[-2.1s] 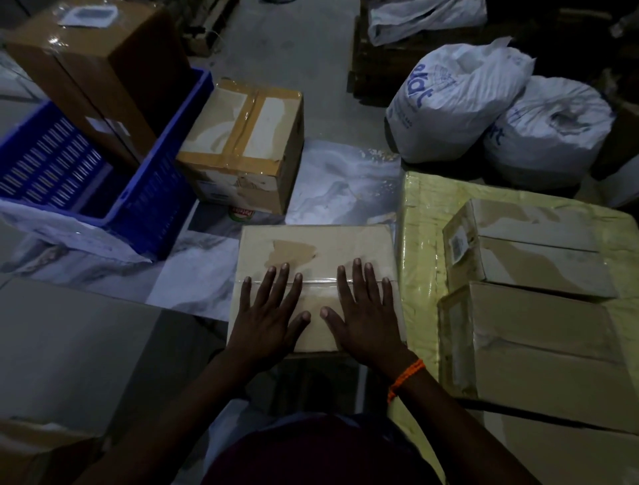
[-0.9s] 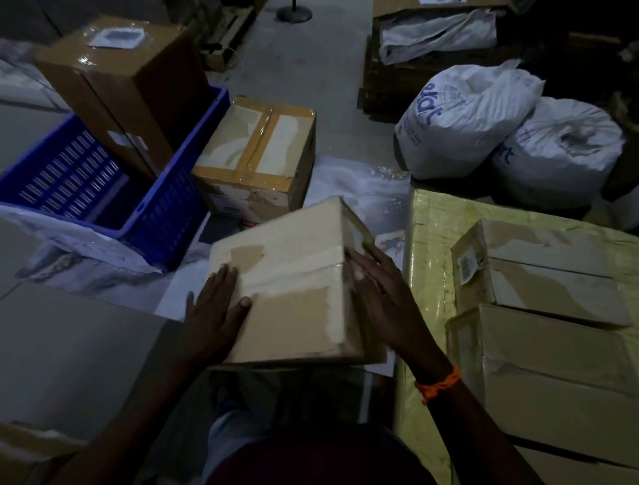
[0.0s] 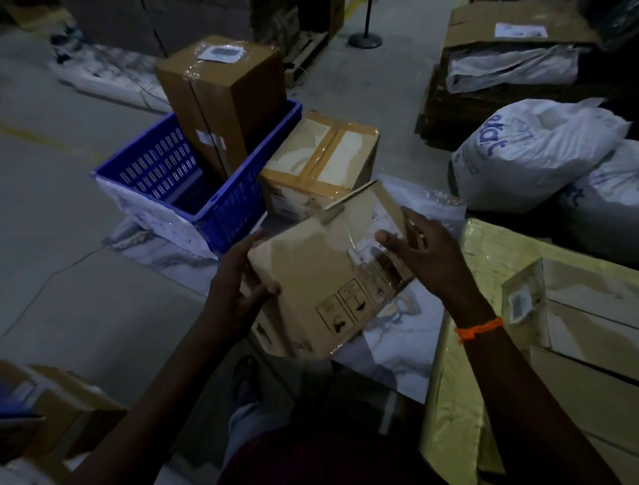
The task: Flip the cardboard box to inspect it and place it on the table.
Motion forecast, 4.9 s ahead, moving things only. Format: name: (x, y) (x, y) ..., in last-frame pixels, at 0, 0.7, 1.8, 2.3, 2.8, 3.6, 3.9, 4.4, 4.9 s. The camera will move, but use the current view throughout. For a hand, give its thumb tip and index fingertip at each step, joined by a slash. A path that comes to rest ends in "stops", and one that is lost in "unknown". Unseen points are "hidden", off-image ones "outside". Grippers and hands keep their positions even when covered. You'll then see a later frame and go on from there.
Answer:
cardboard box with clear tape and barcode label: (332, 270) (366, 266) (369, 261) (371, 265) (409, 306) (394, 320) (405, 316) (439, 257) (427, 271)
left hand: (279, 275)/(263, 231) (322, 217)/(325, 179) (350, 280)/(360, 259) (344, 242)/(336, 215) (345, 259)/(343, 247) (358, 270)/(356, 271) (371, 229)/(366, 241) (352, 200)/(377, 212) (357, 234)/(353, 233)
right hand: (378, 231)/(386, 226) (408, 268)/(448, 239) (389, 288)/(388, 261) (417, 243)/(433, 229) (513, 299)/(500, 289) (457, 291)/(456, 293) (496, 266)/(468, 267) (587, 273)/(526, 255) (534, 276)/(523, 270)

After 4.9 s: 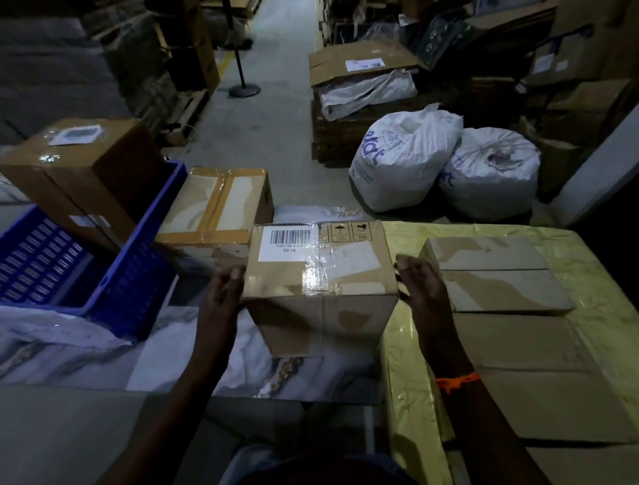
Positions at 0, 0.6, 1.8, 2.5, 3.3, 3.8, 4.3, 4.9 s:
cardboard box with clear tape and barcode label: (321, 285) (316, 287) (326, 282) (335, 285) (316, 231) (314, 224) (316, 224) (314, 229)
left hand: (246, 273)/(249, 273) (325, 298)/(311, 254) (291, 257)/(282, 240) (295, 314)/(277, 289) (263, 259)/(266, 234) (261, 257)/(264, 236) (262, 250)/(259, 224) (253, 255)/(256, 235)
right hand: (400, 260)/(395, 257) (326, 280)/(338, 249) (369, 250)/(370, 245) (384, 316)/(393, 308) (328, 266)/(334, 229) (326, 253)/(327, 216) (328, 229)/(341, 219) (327, 237)/(339, 229)

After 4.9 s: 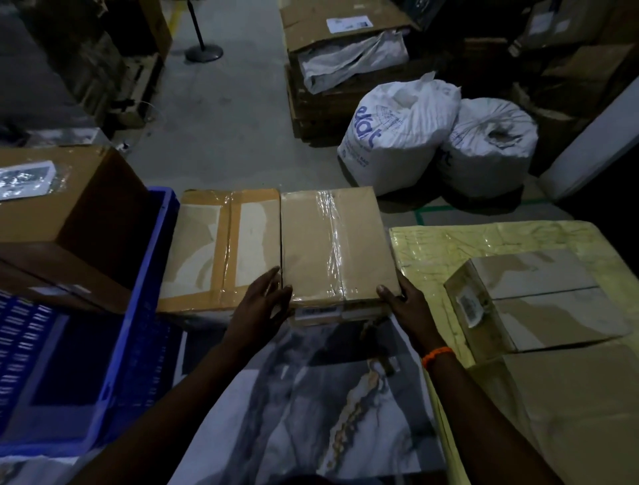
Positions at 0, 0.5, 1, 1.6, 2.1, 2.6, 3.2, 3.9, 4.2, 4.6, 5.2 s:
cardboard box with clear tape and barcode label: (337, 253) (323, 255) (342, 345) stops
left hand: (287, 314)/(287, 289) (283, 311)/(285, 292) (389, 368)/(394, 351) outside outside outside outside outside outside (250, 466)/(242, 434) outside
right hand: (377, 286)/(385, 270) (375, 283)/(384, 266) (461, 415)/(479, 387) outside outside outside outside outside outside/(393, 455) (368, 407)/(360, 392) (466, 457)/(452, 437)

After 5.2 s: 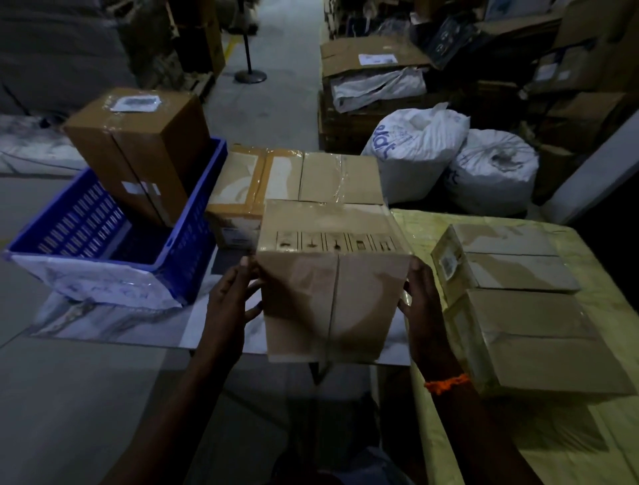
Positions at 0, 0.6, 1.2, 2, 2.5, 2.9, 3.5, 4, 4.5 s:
PICO cardboard box with torn patches: (332, 280) (325, 289) (326, 291) (301, 331) (304, 334) (306, 331) (310, 323) (334, 284) (358, 287)
left hand: (247, 263)/(263, 262) (261, 278)/(259, 271) (282, 249)/(280, 239) (232, 334)/(239, 316) (238, 361)/(245, 347) (227, 313)/(244, 317) (252, 276)/(258, 278) (258, 272)/(267, 277) (298, 280)/(295, 281)
right hand: (408, 268)/(401, 256) (387, 291)/(387, 287) (368, 251)/(374, 244) (355, 339)/(364, 320) (362, 364)/(366, 350) (374, 311)/(366, 317) (374, 269)/(365, 270) (411, 280)/(405, 278) (430, 299)/(426, 293)

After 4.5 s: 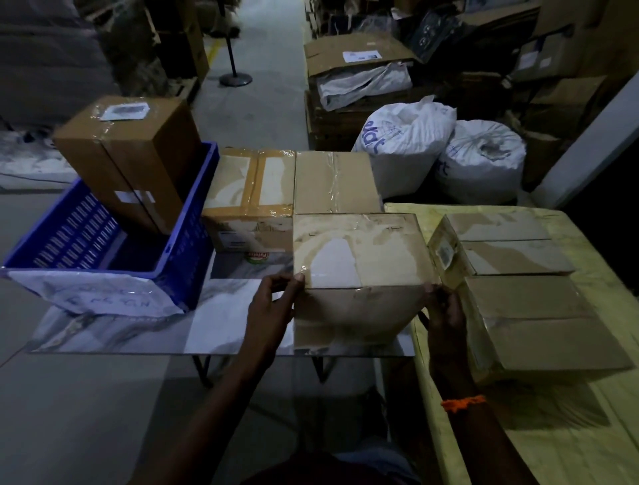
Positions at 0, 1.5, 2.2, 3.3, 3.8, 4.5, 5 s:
PICO cardboard box with torn patches: (359, 280) (312, 296) (319, 291) (321, 320) (328, 303) (340, 287) (342, 286)
left hand: (301, 277)/(297, 279) (242, 298)/(238, 286) (237, 288)/(238, 279) (257, 296)/(252, 292) (263, 275)/(260, 268) (260, 298)/(265, 304) (318, 277)/(312, 254)
right hand: (431, 287)/(426, 282) (375, 287)/(378, 275) (392, 275)/(396, 264) (379, 294)/(385, 292) (397, 262)/(398, 261) (417, 288)/(418, 301) (354, 274)/(366, 249)

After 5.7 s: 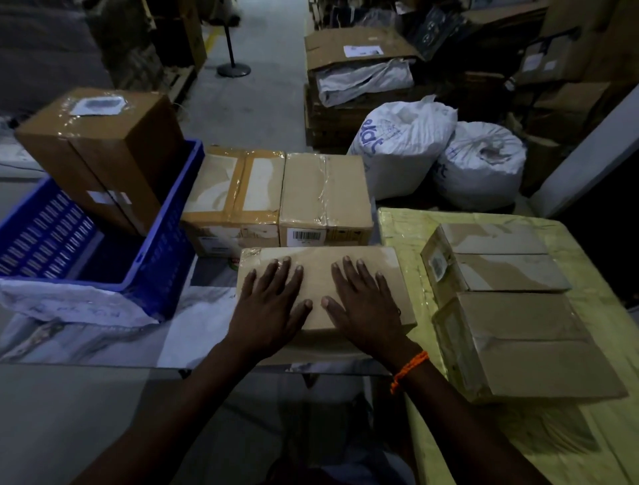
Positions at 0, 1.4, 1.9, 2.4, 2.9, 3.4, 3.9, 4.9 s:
PICO cardboard box with torn patches: (323, 302) (314, 313) (296, 322) (295, 317) (297, 315) (298, 316) (300, 321) (304, 289)
left hand: (306, 302)/(297, 269) (229, 302)/(227, 288) (231, 358)/(218, 341) (279, 319)/(275, 290) (278, 345)/(274, 316) (278, 373)/(275, 339) (257, 311)/(241, 283) (224, 304)/(230, 313)
right hand: (327, 297)/(337, 262) (385, 274)/(394, 269) (368, 343)/(376, 318) (294, 310)/(303, 280) (297, 347)/(302, 314) (310, 370)/(311, 337) (343, 291)/(355, 275) (378, 290)/(386, 302)

